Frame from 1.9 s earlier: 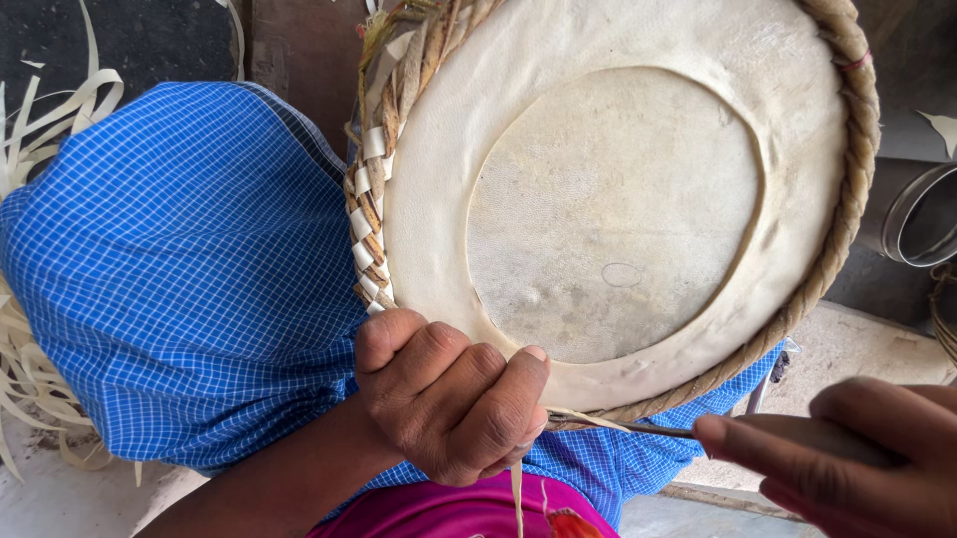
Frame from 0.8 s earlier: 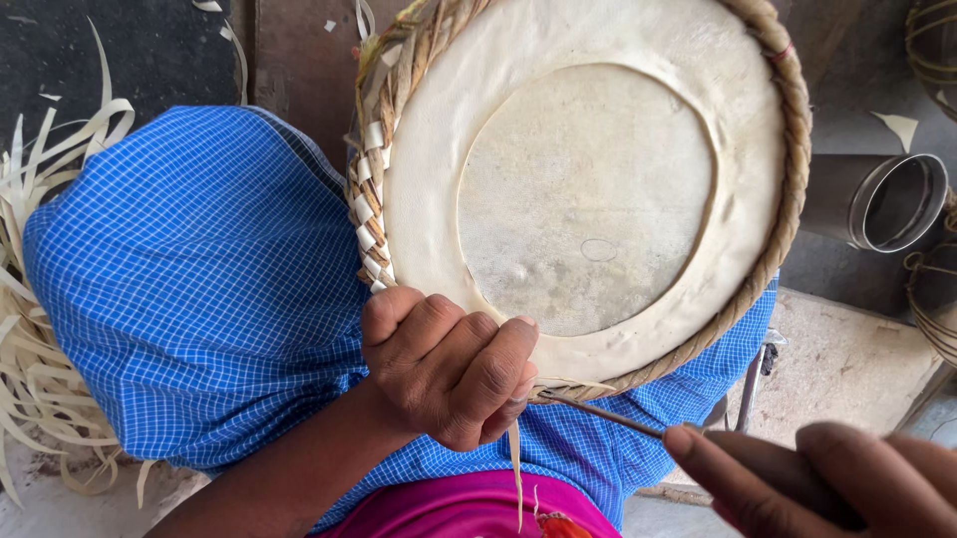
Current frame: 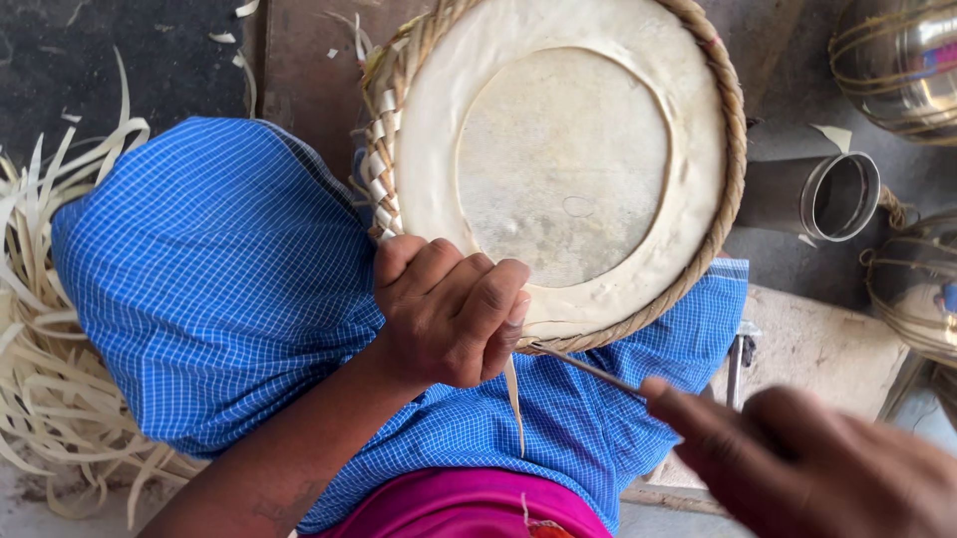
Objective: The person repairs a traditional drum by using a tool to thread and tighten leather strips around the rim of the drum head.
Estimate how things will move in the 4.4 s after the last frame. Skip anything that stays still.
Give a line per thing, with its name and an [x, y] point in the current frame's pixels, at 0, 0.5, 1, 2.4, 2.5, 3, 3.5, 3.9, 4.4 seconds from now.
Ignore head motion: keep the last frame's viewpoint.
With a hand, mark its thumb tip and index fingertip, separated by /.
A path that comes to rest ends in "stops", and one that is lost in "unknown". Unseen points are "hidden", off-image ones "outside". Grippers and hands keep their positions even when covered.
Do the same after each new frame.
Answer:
drum with braided rim: [553, 161] [555, 160] [561, 176] [556, 155] [562, 156] [551, 151] [559, 185] [549, 187] [555, 192]
wooden-handled awl: [665, 403] [647, 402] [626, 424] [553, 446] [564, 401] [536, 426] [527, 392] [527, 401] [529, 404]
thin leather lacing strip: [513, 392] [521, 386] [516, 392] [520, 384] [526, 383] [533, 364] [548, 385] [533, 363] [538, 361]
left hand: [521, 296]/[520, 266] [522, 290]/[518, 261] [521, 285]/[519, 263] [526, 281]/[519, 271] [531, 284]/[525, 274] [535, 277]/[528, 268] [553, 320]/[556, 295] [566, 336]/[557, 317] [567, 354]/[563, 338]
right hand: [712, 479]/[674, 400] [659, 457]/[642, 377] [610, 472]/[596, 378] [532, 462]/[523, 388] [531, 431]/[553, 371] [517, 416]/[495, 381] [504, 387]/[490, 390] [506, 390]/[487, 387] [506, 388]/[487, 382]

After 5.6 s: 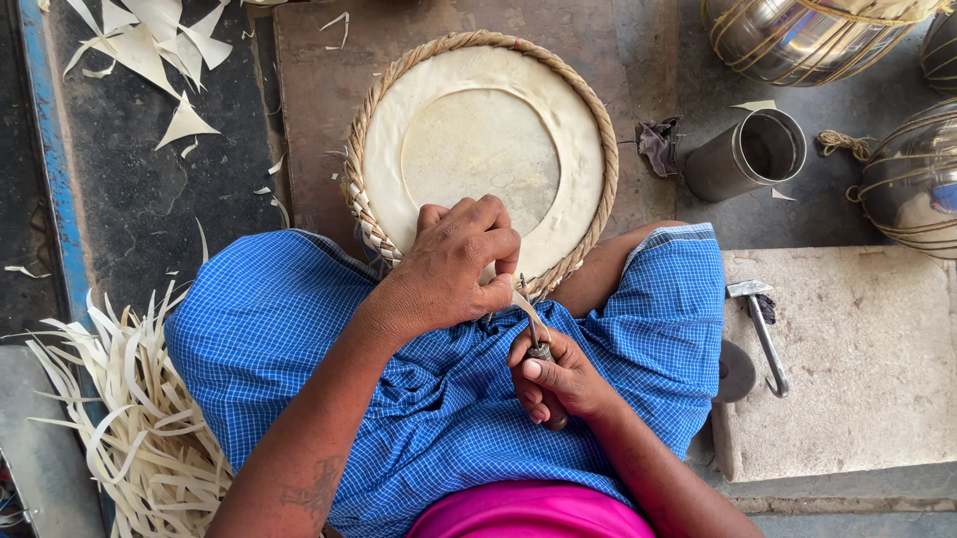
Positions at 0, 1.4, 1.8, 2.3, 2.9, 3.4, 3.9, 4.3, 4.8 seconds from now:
wooden-handled awl: [540, 353] [537, 355] [540, 354] [546, 366] [546, 366] [546, 366] [546, 366] [540, 358] [564, 385]
left hand: [502, 288]/[500, 275] [525, 277]/[515, 264] [534, 280]/[516, 269] [535, 282]/[512, 273] [527, 277]/[511, 272] [526, 275]/[516, 268] [510, 305]/[515, 263] [509, 300]/[513, 262] [500, 297]/[526, 279]
right hand: [529, 361]/[514, 361] [524, 364]/[508, 360] [523, 361]/[515, 342] [538, 287]/[531, 266] [533, 290]/[528, 273] [531, 289]/[538, 279] [544, 293]/[549, 278] [518, 348]/[537, 309] [573, 406]/[555, 403]

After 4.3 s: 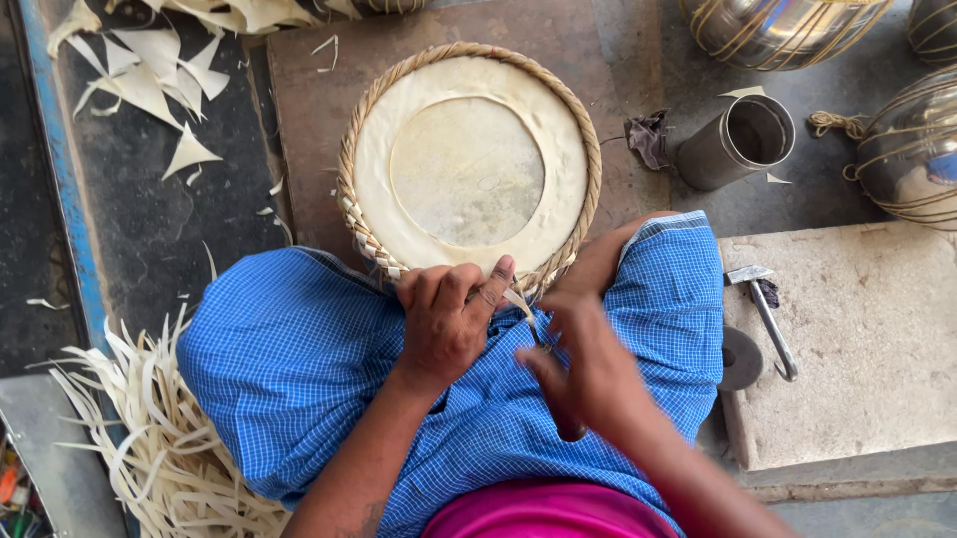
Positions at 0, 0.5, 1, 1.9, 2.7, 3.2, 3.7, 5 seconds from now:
drum with braided rim: [468, 172] [478, 170] [479, 152] [479, 153] [480, 211] [452, 168] [431, 161] [419, 156]
wooden-handled awl: [544, 356] [571, 380] [572, 374] hidden [599, 320] [561, 251] [538, 235] [525, 227]
thin leather lacing strip: [519, 300] [522, 314] [510, 304] [535, 304] [499, 207] [482, 127] hidden [458, 90]
left hand: [509, 300]/[509, 262] [500, 298]/[524, 279] [493, 298]/[495, 278] [507, 295]/[510, 275] [493, 223]/[478, 198] [500, 162]/[472, 112] [520, 165]/[462, 118] [505, 160]/[436, 126]
right hand: [521, 347]/[537, 307] [580, 401]/[563, 399] [548, 328]/[552, 288] [582, 313]/[587, 338] [595, 353]/[591, 317] [571, 293]/[581, 231] [554, 266]/[558, 217] [540, 259]/[546, 211]

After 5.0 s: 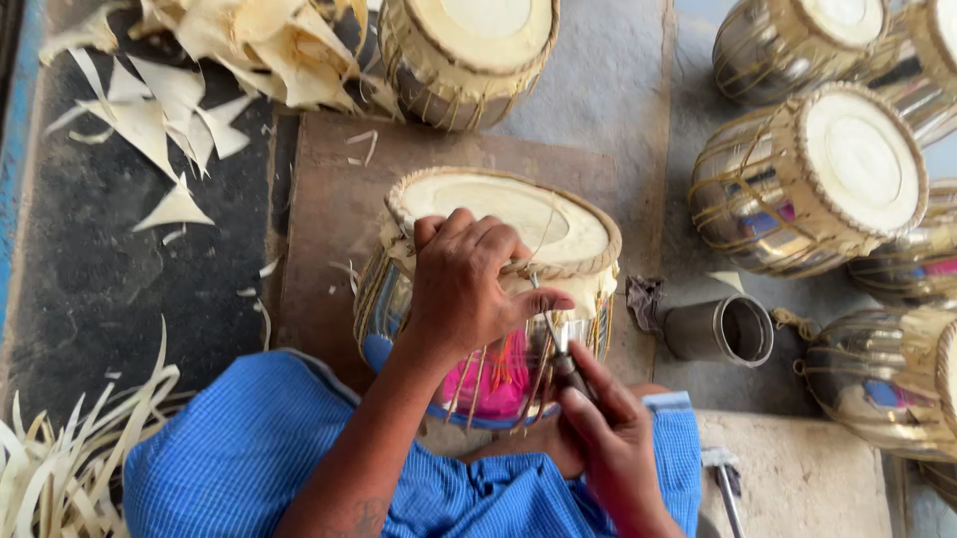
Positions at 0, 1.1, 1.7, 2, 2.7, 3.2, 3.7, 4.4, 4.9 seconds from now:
drum with braided rim: [493, 287] [503, 288] [535, 344] [547, 340] [530, 329] [530, 322] [534, 319] [534, 321] [544, 292]
wooden-handled awl: [562, 362] [545, 393] [604, 483] [609, 487] [625, 497] [625, 497] [625, 497] [625, 497] [597, 415]
thin leather lacing strip: [541, 239] hidden [573, 432] [565, 443] [587, 423] [581, 422] [570, 421] [573, 426] [557, 333]
left hand: [575, 307]/[513, 264] [555, 328]/[545, 305] [564, 443]/[589, 420] [572, 436]/[571, 430] [559, 430]/[551, 423] [558, 425]/[547, 423] [567, 435]/[561, 429] [573, 434]/[564, 420] [579, 367]/[571, 336]
right hand: [573, 395]/[579, 347] [523, 415]/[551, 364] [590, 449]/[577, 455] [575, 455]/[577, 455] [621, 423]/[629, 414] [604, 428]/[611, 414] [579, 430]/[576, 401] [576, 441]/[590, 414] [563, 443]/[593, 404]

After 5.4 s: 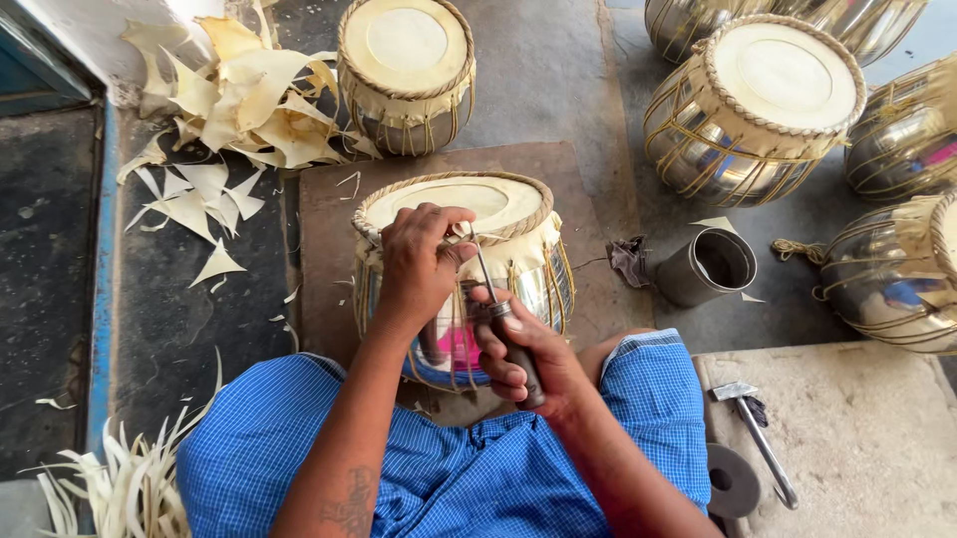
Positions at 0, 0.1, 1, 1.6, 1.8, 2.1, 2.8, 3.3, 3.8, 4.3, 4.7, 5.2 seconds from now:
drum with braided rim: [464, 272] [462, 267] [468, 270] [469, 283] [464, 321] [456, 308] [463, 292] [439, 280] [421, 272] [419, 284] [410, 286] [418, 301]
wooden-handled awl: [499, 314] [500, 300] [508, 502] [513, 520] [559, 537] [623, 407] [605, 377] [587, 354] [581, 350] [567, 350] [546, 354] [528, 382]
thin leather lacing strip: [461, 230] [464, 240] [486, 303] [480, 289] [484, 295] [483, 296] [480, 299] [483, 291] hidden hidden hidden hidden
left hand: [475, 244]/[469, 218] [468, 231]/[464, 208] [484, 310]/[483, 283] [472, 299]/[476, 277] [474, 305]/[475, 286] [498, 307]/[489, 301] [496, 320]/[483, 323] [486, 310]/[477, 311] [522, 318]/[457, 322] [526, 314]/[459, 320] [512, 302]/[452, 311] [496, 299]/[451, 314]
right hand: [511, 320]/[489, 295] [512, 336]/[499, 308] [497, 324]/[510, 321] [542, 506]/[536, 494] outside/[566, 528] [650, 439]/[625, 397] [639, 427]/[615, 370] [628, 398]/[601, 344] [612, 398]/[589, 348] [598, 394]/[578, 342] [569, 393]/[557, 347] [557, 392]/[533, 359]

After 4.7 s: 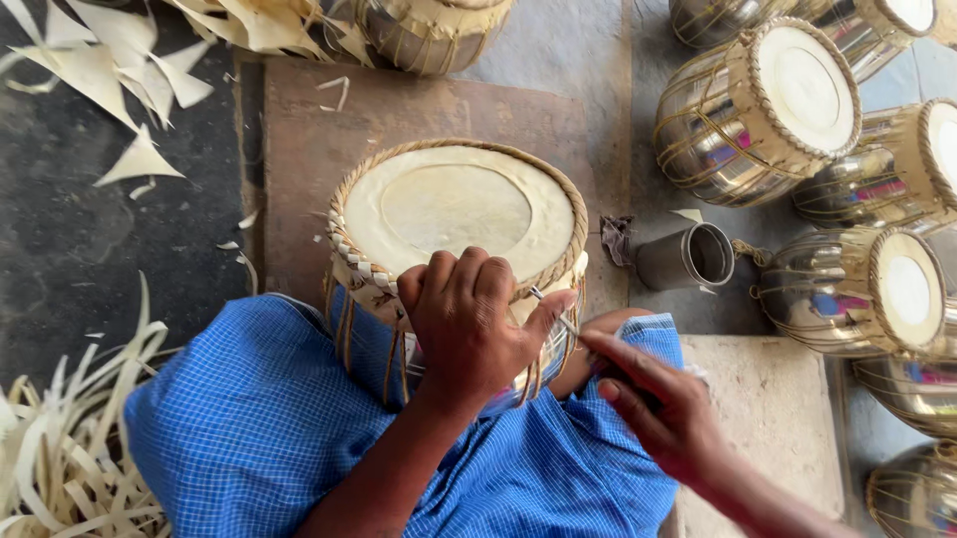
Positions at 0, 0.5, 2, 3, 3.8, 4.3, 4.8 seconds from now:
drum with braided rim: [456, 262] [462, 280] [503, 320] [511, 309] [520, 326] [510, 323] [506, 322]
wooden-handled awl: [601, 359] [556, 378] [541, 400] [571, 405] stops
left hand: [571, 297]/[504, 298] [551, 291]/[501, 301] [547, 324]/[554, 310] [554, 342]/[575, 320] [570, 342]/[553, 336] [542, 330]/[532, 330] [545, 329]/[530, 331]
right hand: [611, 399]/[603, 349] [587, 392]/[552, 351] [533, 428]/[556, 372] [581, 327]/[563, 337] [563, 343]/[559, 336] [585, 325]/[587, 316] [577, 327]/[575, 319]

